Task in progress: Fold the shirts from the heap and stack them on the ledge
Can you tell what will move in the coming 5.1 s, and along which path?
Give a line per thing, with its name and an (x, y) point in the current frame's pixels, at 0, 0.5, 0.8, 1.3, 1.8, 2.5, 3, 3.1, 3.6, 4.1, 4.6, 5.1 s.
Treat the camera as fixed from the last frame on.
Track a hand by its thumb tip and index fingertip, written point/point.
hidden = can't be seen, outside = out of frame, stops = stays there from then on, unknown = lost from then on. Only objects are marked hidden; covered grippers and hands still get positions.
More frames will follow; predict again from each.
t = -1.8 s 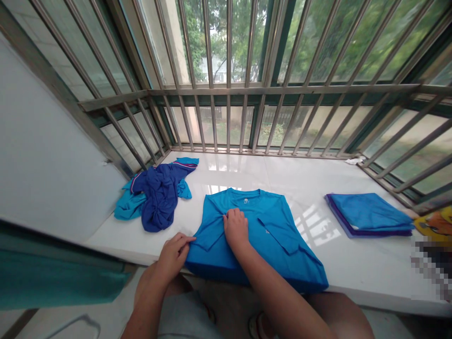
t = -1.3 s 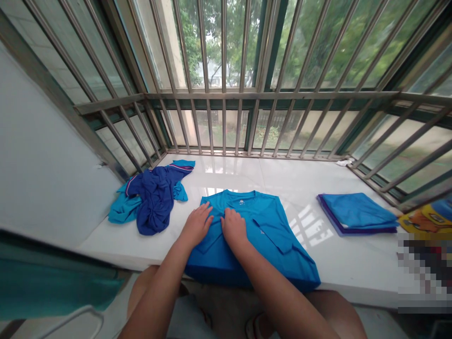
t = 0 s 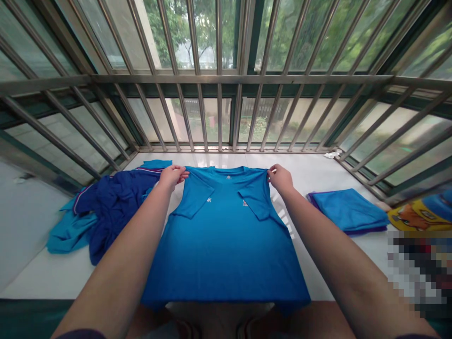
bright blue T-shirt with white logo: (227, 234) (224, 253) (225, 254) (226, 254) (226, 253) (226, 252) (229, 255) (232, 256) (228, 256) (224, 255) (225, 242) (225, 242)
left hand: (188, 167)/(183, 170) (164, 247)/(160, 248) (164, 233)/(168, 228) (155, 211)/(157, 201) (187, 209)/(187, 203) (176, 195)/(177, 193) (186, 223)/(185, 228) (194, 227)/(193, 232) (186, 201)/(186, 203) (190, 194)/(191, 194) (201, 226)/(205, 216) (180, 241)/(185, 226)
right hand: (269, 172)/(268, 172) (285, 249)/(283, 249) (278, 240)/(278, 233) (267, 220)/(270, 206) (271, 212)/(264, 204) (276, 214)/(277, 210) (218, 262)/(219, 242) (209, 269)/(212, 242) (249, 255)/(249, 240) (269, 215)/(268, 219) (252, 231)/(252, 215) (259, 250)/(256, 232)

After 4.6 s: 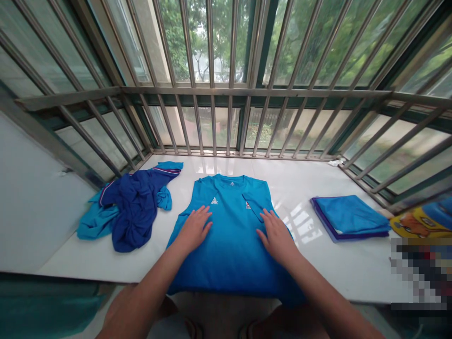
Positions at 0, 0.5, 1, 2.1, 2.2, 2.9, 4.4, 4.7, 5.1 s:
bright blue T-shirt with white logo: (232, 235) (232, 235) (237, 240) (239, 240) stops
left hand: (211, 223)/(214, 214) (192, 235)/(196, 222) (189, 226)/(189, 222) (185, 229)/(185, 226) (184, 230)/(186, 226) (188, 228)/(183, 235) (188, 192)/(194, 187) (187, 192)/(192, 192) (189, 192)/(195, 191)
right hand: (258, 229)/(258, 215) (264, 248)/(261, 231) (207, 212)/(209, 204) (205, 216)/(203, 213) (206, 214)/(204, 211) (200, 219)/(204, 213) (210, 206)/(212, 201) (210, 197)/(213, 195) (216, 200)/(217, 198)

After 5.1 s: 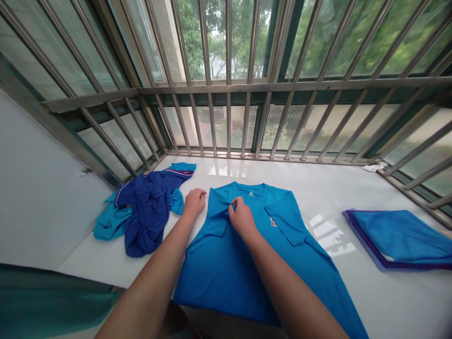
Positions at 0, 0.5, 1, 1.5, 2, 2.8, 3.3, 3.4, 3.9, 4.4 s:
left hand: (202, 196)/(207, 195) (213, 198)/(215, 194) (211, 197)/(212, 190) (210, 197)/(212, 191) (208, 222)/(215, 211) (202, 235)/(207, 230) (191, 235)/(200, 231) (189, 234)/(198, 229) (195, 231)/(203, 225) (198, 238)/(205, 225)
right hand: (231, 206)/(232, 203) (229, 212)/(234, 202) (225, 210)/(233, 196) (227, 213)/(228, 201) (216, 224)/(217, 212) (215, 226)/(216, 215) stops

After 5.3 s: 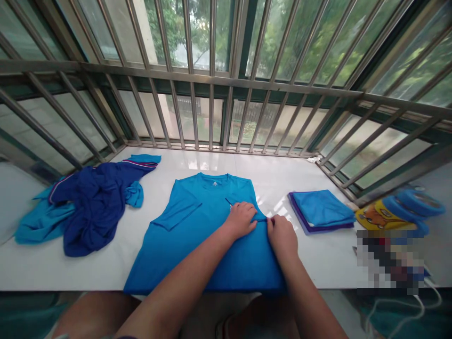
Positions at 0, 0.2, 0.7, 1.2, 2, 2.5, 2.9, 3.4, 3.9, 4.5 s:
bright blue T-shirt with white logo: (210, 235) (210, 235) (212, 233) (212, 231) (215, 230) (215, 230) (212, 232) (204, 232) (211, 256) (211, 257)
left hand: (257, 223)/(256, 216) (256, 219)/(255, 218) (261, 226)/(259, 218) (262, 225)/(261, 218) (263, 231)/(267, 216) (202, 181)/(203, 180) unknown
right hand: (269, 219)/(270, 223) (262, 222)/(267, 218) (271, 218)/(271, 212) (277, 218)/(271, 210) (268, 229)/(268, 213) (257, 185)/(258, 187) (248, 181)/(250, 182) (266, 195)/(269, 198) (275, 246)/(274, 246) (265, 238)/(270, 242)

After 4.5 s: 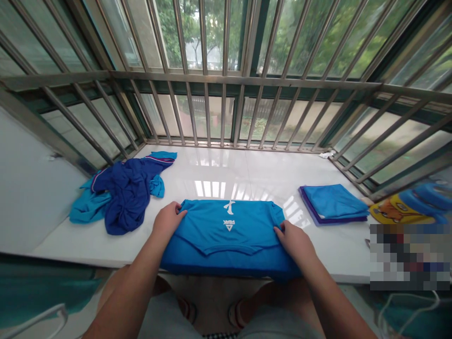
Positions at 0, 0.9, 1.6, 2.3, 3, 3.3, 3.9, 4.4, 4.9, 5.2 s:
bright blue T-shirt with white logo: (229, 237) (227, 232) (228, 217) (229, 233) (229, 232) (229, 231) (229, 213) (230, 227) (229, 233) (233, 229)
left hand: (184, 209)/(181, 209) (190, 200)/(187, 196) (192, 173)/(188, 172) (176, 230)/(180, 224) (169, 215)/(172, 214) (180, 194)/(182, 190) (187, 180)/(184, 181) (169, 245)/(174, 240) (184, 213)/(188, 204) (188, 211)/(182, 207)
right hand: (277, 227)/(281, 231) (267, 202)/(264, 197) (268, 176)/(266, 176) (280, 233)/(276, 229) (280, 213)/(284, 211) (277, 199)/(276, 194) (273, 184)/(272, 183) (292, 244)/(284, 238) (273, 215)/(270, 206) (274, 209)/(272, 209)

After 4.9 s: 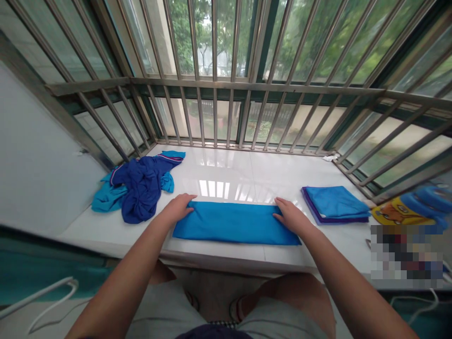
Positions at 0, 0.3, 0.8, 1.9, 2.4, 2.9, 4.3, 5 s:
bright blue T-shirt with white logo: (235, 223) (238, 220) (241, 217) (239, 224) (240, 222) (227, 225) (224, 221) (220, 223)
left hand: (193, 208)/(196, 199) (196, 205)/(191, 202) (181, 230)/(185, 231) (174, 206)/(179, 202) (181, 205)/(190, 206) (203, 205)/(204, 213) (202, 202)/(204, 196) (203, 207)/(203, 199)
right hand: (276, 213)/(273, 205) (277, 207)/(275, 207) (300, 235)/(290, 228) (291, 214)/(295, 219) (271, 192)/(275, 195) (199, 215)/(201, 210) (221, 238)/(221, 235) (229, 215)/(234, 200)

